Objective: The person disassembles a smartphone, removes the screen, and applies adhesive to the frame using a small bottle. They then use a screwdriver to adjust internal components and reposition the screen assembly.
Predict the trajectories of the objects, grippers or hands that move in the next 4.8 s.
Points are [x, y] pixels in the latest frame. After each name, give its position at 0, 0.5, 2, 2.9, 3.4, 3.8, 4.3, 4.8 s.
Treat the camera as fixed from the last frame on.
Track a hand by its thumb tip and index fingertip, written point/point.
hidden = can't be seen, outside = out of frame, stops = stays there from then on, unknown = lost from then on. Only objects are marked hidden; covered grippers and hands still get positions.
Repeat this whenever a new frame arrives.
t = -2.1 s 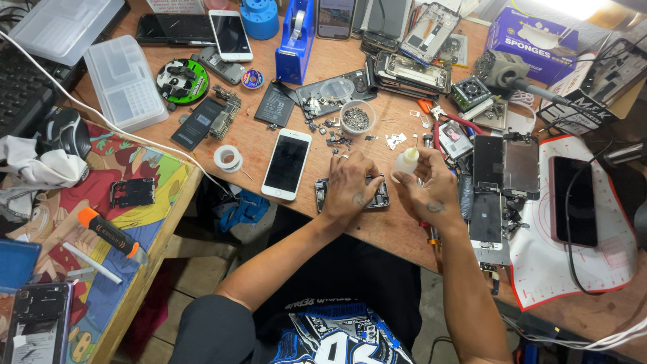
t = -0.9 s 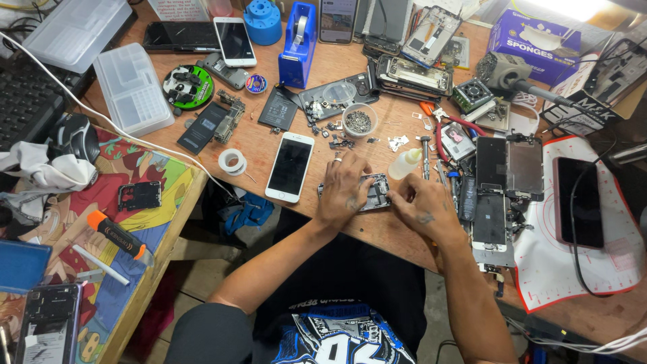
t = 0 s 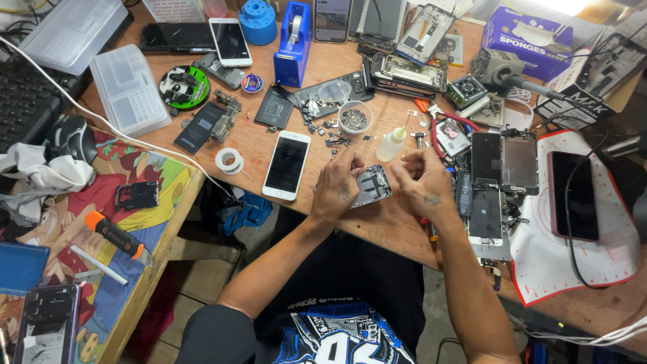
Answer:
left hand: [355, 168]/[359, 166] [373, 175]/[372, 169] [378, 165]/[366, 172] [375, 165]/[365, 173] [376, 165]/[365, 172] [378, 176]/[368, 171] [373, 171]/[368, 171] [378, 176]/[368, 173]
right hand: [392, 167]/[406, 161] [385, 178]/[388, 164] [382, 182]/[380, 166] stops

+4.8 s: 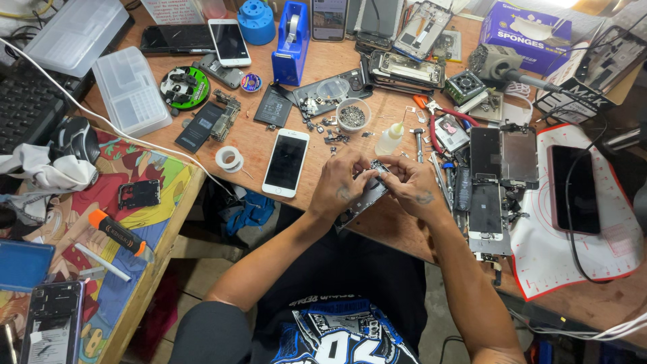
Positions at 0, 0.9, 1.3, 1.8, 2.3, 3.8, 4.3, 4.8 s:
left hand: [377, 173]/[367, 170] [370, 165]/[362, 171] [371, 164]/[362, 169] [371, 164]/[362, 168] [370, 163]/[362, 168] [362, 174]/[366, 166] [369, 178]/[373, 171] [370, 175]/[373, 170]

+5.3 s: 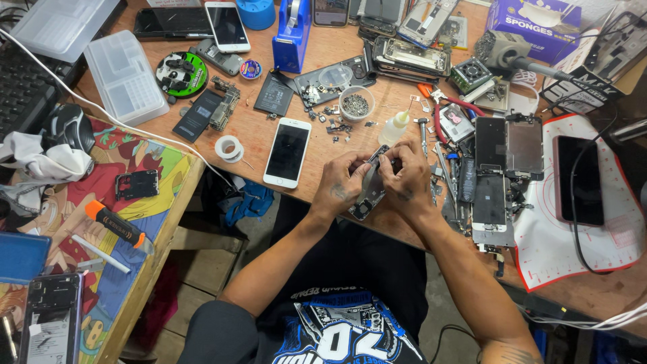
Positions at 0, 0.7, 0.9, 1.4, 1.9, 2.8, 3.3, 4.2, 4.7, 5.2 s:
small thin dark phone part: hidden hidden hidden hidden hidden hidden [395, 158] [446, 151] [442, 141] hidden
left hand: [368, 164]/[375, 157] [369, 167]/[374, 157] [370, 169]/[374, 157] [371, 170]/[373, 155] [370, 171]/[373, 156] [369, 173]/[372, 160] [364, 174]/[367, 165] [356, 169]/[358, 157] stops
right hand: [382, 158]/[387, 159] [382, 158]/[387, 159] [383, 158]/[387, 159] [382, 159]/[386, 161] [382, 159]/[386, 161] [390, 160]/[391, 161] [406, 157]/[409, 157] [450, 152]/[455, 151] [449, 140]/[454, 142] [457, 145]/[466, 146]

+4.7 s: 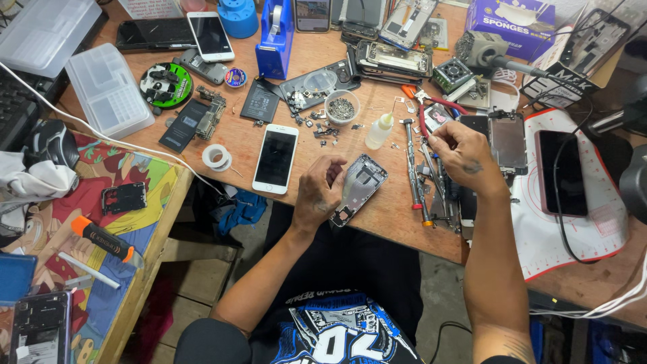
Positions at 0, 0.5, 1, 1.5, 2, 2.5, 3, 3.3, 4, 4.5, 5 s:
small clear squeeze bottle with yellow nozzle: [379, 132] [379, 132] [379, 132] [379, 132] [379, 132] [379, 132] [389, 136] [408, 145] [406, 141] [405, 139] [401, 129]
opened silver smartphone frame: [358, 190] [356, 189] [353, 191] [352, 192] [351, 178] [348, 177] [344, 176] [344, 172] stops
left hand: [346, 171]/[346, 162] [347, 170]/[345, 161] [346, 170]/[342, 164] [347, 170]/[345, 164] [374, 189]/[355, 166] [365, 199]/[357, 167] [370, 181]/[363, 167] [367, 179]/[364, 159] [345, 170]/[363, 160] [344, 170]/[363, 159] [353, 166]/[361, 162]
right hand: [433, 139]/[437, 141] [441, 143]/[450, 144] [371, 171]/[367, 159] [368, 174]/[368, 168] [373, 167]/[375, 168] [381, 157]/[390, 156] [385, 144]/[397, 122] [418, 148]/[406, 130] [408, 137]/[400, 129] [411, 139]/[397, 130] [384, 139]/[399, 123]

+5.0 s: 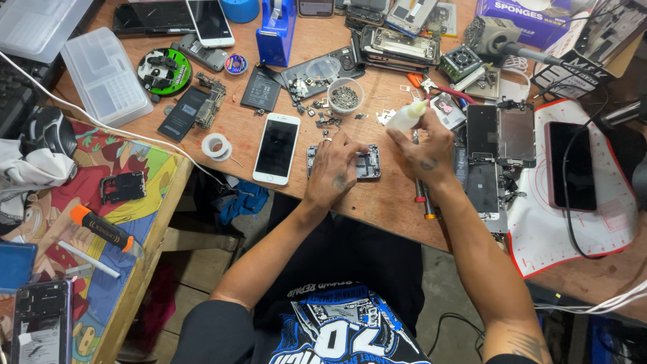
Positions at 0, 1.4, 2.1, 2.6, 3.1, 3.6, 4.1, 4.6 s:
right hand: [389, 129]/[405, 112] [370, 157]/[375, 157] [371, 157]/[374, 157] [371, 157]/[374, 157] [390, 146]/[390, 141] [389, 128]/[388, 107] [407, 129]/[394, 111] [402, 133]/[390, 114]

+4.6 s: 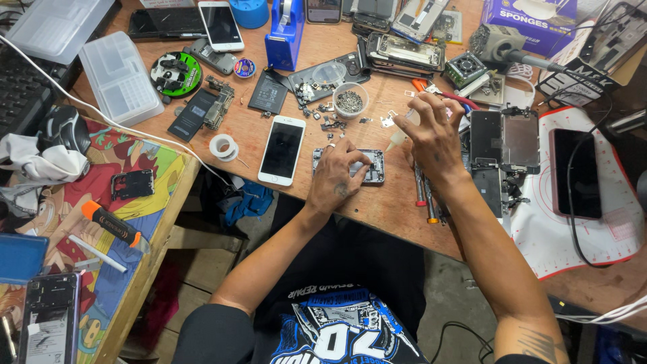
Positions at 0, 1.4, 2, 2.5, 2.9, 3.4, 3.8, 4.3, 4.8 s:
small clear squeeze bottle with yellow nozzle: [407, 125] [387, 125] stops
left hand: [370, 168]/[367, 164] [356, 163]/[365, 156] [356, 162]/[361, 153] [357, 162]/[361, 153] [358, 162]/[362, 153] [358, 161]/[362, 154] [358, 162]/[362, 154] [359, 161]/[363, 154] [361, 159]/[364, 161]
right hand: [409, 139]/[397, 120] [390, 167]/[395, 164] [375, 163]/[376, 159] [375, 161]/[379, 159] stops

